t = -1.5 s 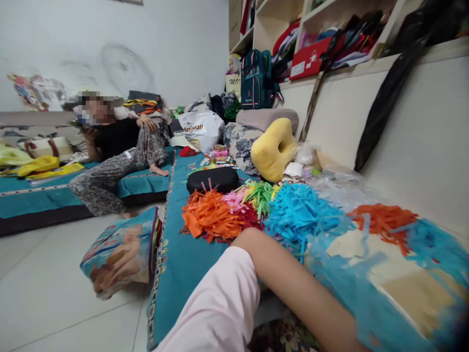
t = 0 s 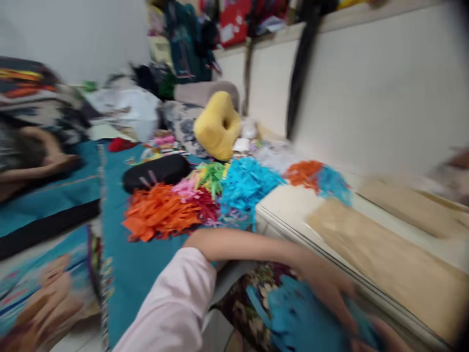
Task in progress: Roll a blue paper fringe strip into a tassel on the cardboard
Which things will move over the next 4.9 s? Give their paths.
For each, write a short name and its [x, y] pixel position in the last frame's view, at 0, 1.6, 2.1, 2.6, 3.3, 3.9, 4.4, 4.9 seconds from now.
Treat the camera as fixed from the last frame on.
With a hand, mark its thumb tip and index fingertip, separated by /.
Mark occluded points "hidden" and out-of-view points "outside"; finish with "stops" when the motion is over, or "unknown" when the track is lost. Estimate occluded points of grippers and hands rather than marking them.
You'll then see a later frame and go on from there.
blue paper fringe strip: [304, 318] [421, 290] [394, 278] [393, 265] [385, 274] [380, 265] [389, 262] [393, 271]
left hand: [361, 326]/[348, 318] [373, 250]/[359, 249] [318, 221]/[318, 225] [321, 224]/[326, 202] [367, 286]/[360, 287] [353, 261]/[349, 263] [368, 269]/[365, 273] [399, 260]/[367, 260]

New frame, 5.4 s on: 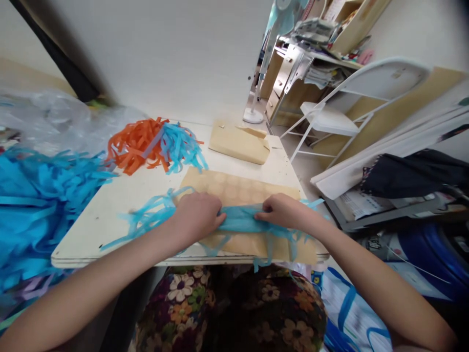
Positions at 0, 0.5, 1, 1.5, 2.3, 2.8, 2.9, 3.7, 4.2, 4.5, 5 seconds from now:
blue paper fringe strip: [240, 219] [242, 219] [240, 219] [241, 219] [240, 222] [231, 221] [236, 222] [242, 239] [240, 246] [240, 241] [237, 239]
left hand: [225, 211]/[212, 215] [223, 209]/[209, 216] [222, 208]/[209, 215] [225, 205]/[223, 208] [226, 232]/[226, 220] [224, 231]/[225, 218] [223, 231]/[225, 218] [227, 264]/[235, 251] [230, 267]/[229, 266] [228, 260]/[226, 263] [222, 262]/[228, 255]

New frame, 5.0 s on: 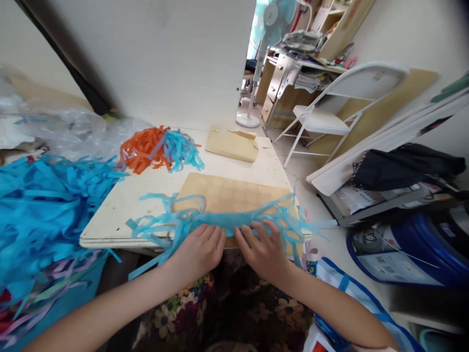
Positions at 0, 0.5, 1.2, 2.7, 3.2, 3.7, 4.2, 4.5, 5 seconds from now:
left hand: [217, 239]/[222, 235] [216, 217]/[207, 224] [219, 214]/[219, 217] [222, 233]/[223, 232] [219, 229]/[219, 231] [221, 220]/[214, 225] [218, 219]/[212, 227] [218, 216]/[212, 224] [215, 215]/[212, 222]
right hand: [242, 236]/[238, 232] [250, 215]/[257, 221] [250, 212]/[250, 208] [234, 234]/[233, 233] [231, 233]/[232, 231] [248, 223]/[250, 227] [251, 221]/[257, 225] [253, 221]/[260, 224] [253, 220]/[260, 222]

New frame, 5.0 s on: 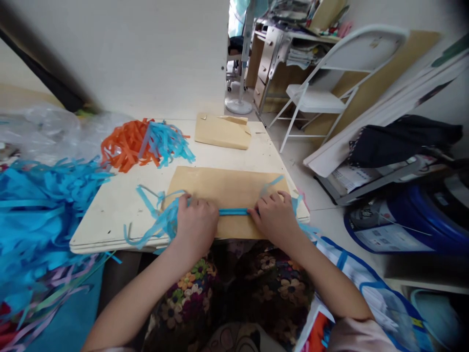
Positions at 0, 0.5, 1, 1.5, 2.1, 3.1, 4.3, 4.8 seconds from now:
blue paper fringe strip: [234, 212] [232, 212] [222, 212] [233, 213] [230, 213] [235, 213] stops
left hand: [210, 207]/[208, 215] [219, 215]/[219, 219] [217, 229]/[223, 216] [220, 220]/[219, 222] [227, 216]/[223, 216] [224, 211]/[216, 214] [221, 205]/[211, 213] [227, 211]/[225, 216]
right hand: [250, 208]/[258, 210] [243, 214]/[242, 215] [233, 222]/[228, 206] [252, 219]/[247, 209] [237, 213]/[236, 216] [250, 212]/[251, 213] [254, 210]/[259, 209] [245, 212]/[245, 214]

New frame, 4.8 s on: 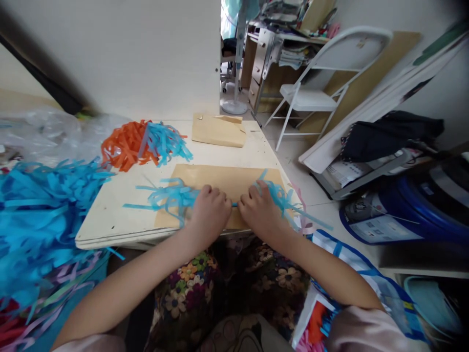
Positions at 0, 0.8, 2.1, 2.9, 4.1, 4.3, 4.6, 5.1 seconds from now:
blue paper fringe strip: [234, 204] [236, 205] [238, 350] outside outside outside outside outside
right hand: [242, 205]/[242, 207] [251, 205]/[250, 208] [275, 345]/outside outside outside outside outside outside/[213, 349]

